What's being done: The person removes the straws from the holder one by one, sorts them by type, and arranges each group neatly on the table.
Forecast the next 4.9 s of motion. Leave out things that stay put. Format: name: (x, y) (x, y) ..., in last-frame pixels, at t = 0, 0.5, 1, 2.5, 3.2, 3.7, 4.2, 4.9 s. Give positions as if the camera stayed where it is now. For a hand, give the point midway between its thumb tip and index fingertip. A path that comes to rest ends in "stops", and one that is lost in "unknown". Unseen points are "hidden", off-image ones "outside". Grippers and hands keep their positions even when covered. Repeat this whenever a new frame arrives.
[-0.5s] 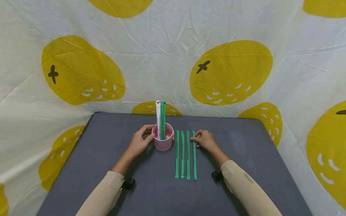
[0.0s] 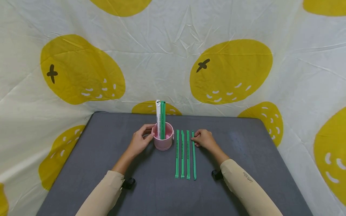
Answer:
green wrapped straw: (164, 121) (164, 121) (164, 121) (164, 121) (165, 119) (167, 118) (173, 112) (184, 100)
right hand: (196, 139) (197, 139) (197, 139) (168, 112) (167, 110) (171, 107) (178, 98) (192, 85)

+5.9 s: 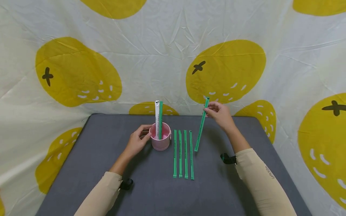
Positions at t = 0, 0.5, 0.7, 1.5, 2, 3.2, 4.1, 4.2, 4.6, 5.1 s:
green wrapped straw: hidden (200, 144) (199, 148) (197, 156) stops

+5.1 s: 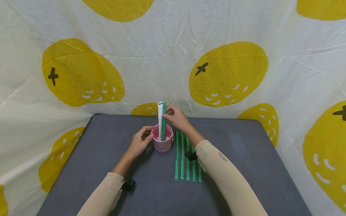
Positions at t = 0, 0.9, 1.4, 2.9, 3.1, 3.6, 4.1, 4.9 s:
green wrapped straw: (164, 122) (170, 120) (174, 115) (208, 127) (210, 133) (208, 149) (206, 154) (205, 156)
right hand: (167, 114) (174, 111) (178, 99) (213, 111) (215, 117) (212, 131) (209, 137) (207, 141)

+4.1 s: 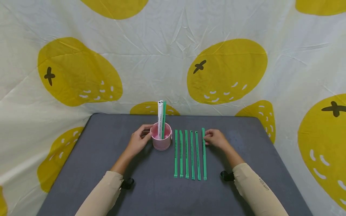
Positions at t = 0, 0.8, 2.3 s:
right hand: (208, 137) (206, 140) (186, 119)

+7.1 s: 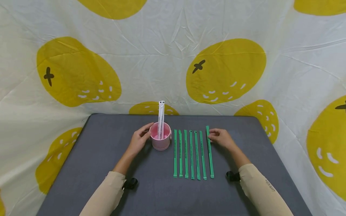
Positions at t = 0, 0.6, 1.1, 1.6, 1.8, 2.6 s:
right hand: (212, 135) (211, 138) (210, 139) (211, 139) (212, 138) (192, 122)

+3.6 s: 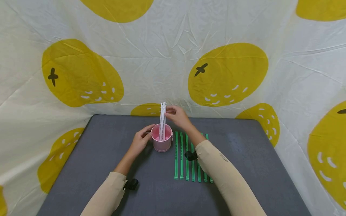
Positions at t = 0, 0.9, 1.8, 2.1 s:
white wrapped straw: (164, 122) (165, 121) (170, 115) (174, 110)
right hand: (167, 112) (168, 111) (174, 102) (178, 95)

